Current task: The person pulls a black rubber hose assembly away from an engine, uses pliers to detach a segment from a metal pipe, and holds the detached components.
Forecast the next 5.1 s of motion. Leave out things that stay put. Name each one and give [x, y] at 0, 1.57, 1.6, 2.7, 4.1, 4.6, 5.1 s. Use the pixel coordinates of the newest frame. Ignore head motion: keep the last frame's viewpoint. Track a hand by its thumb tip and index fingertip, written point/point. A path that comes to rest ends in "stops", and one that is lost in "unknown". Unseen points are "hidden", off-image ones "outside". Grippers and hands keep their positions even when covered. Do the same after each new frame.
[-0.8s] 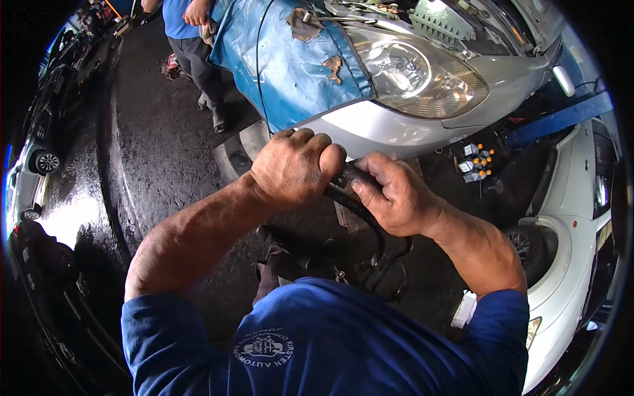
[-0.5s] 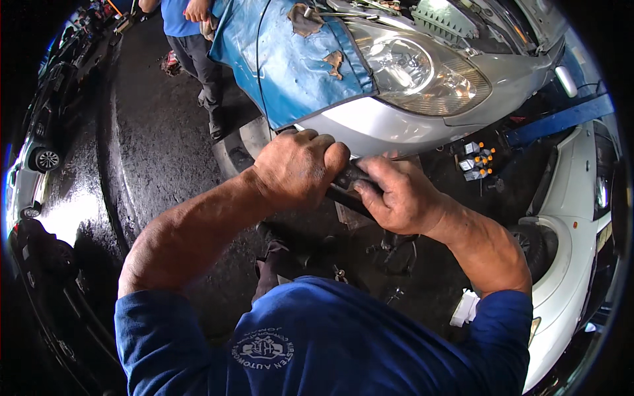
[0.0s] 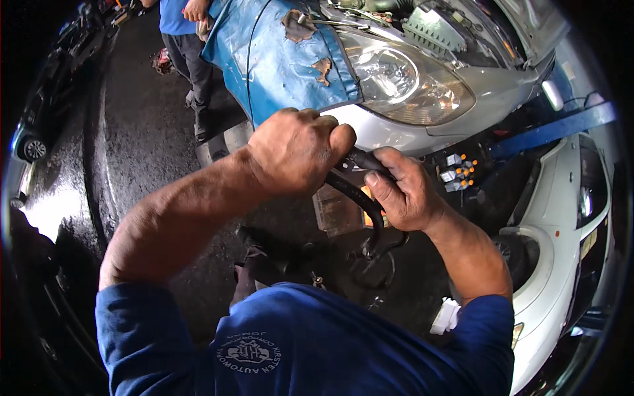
black rubber hose and metal pipe assembly: [352, 172] [342, 208] [343, 209] [370, 208] [389, 175] [372, 164] [374, 157]
left hand: [324, 156]/[332, 137] [321, 212]/[323, 180] [321, 215]/[322, 182] [351, 217]/[365, 151] [340, 144]/[347, 134] [351, 136]/[376, 141] [353, 138]/[372, 131]
right hand: [371, 174]/[372, 170] [361, 207]/[375, 203] [361, 209]/[374, 205] [390, 213]/[388, 201] [421, 197]/[416, 176] [374, 203]/[395, 173] [386, 191]/[398, 167]

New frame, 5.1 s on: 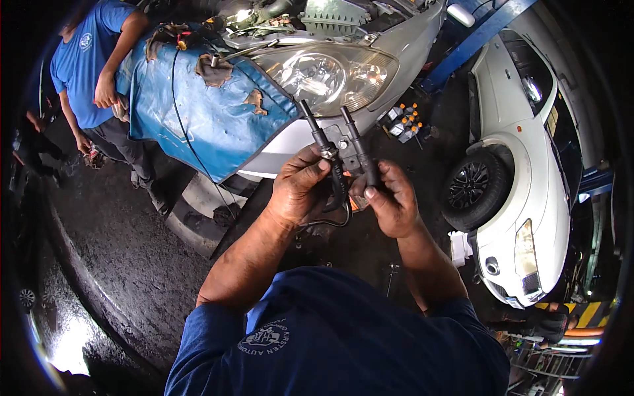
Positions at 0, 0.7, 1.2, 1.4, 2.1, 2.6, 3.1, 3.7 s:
black rubber hose and metal pipe assembly: [348, 166] [329, 175] [302, 205] [307, 206] [327, 193] [312, 215] [264, 219] [175, 256]
left hand: [325, 160]/[336, 146] [317, 163]/[321, 158] [290, 194]/[299, 182] [293, 195]/[300, 181] [316, 182]/[325, 170] [306, 196]/[297, 183] [236, 174]/[238, 178] [141, 221]/[141, 222]
right hand: [370, 188]/[369, 163] [345, 192]/[340, 180] [313, 220]/[314, 200] [316, 219]/[313, 198] [341, 204]/[338, 200] [322, 211]/[317, 207] [284, 219]/[277, 224] [186, 255]/[189, 245]

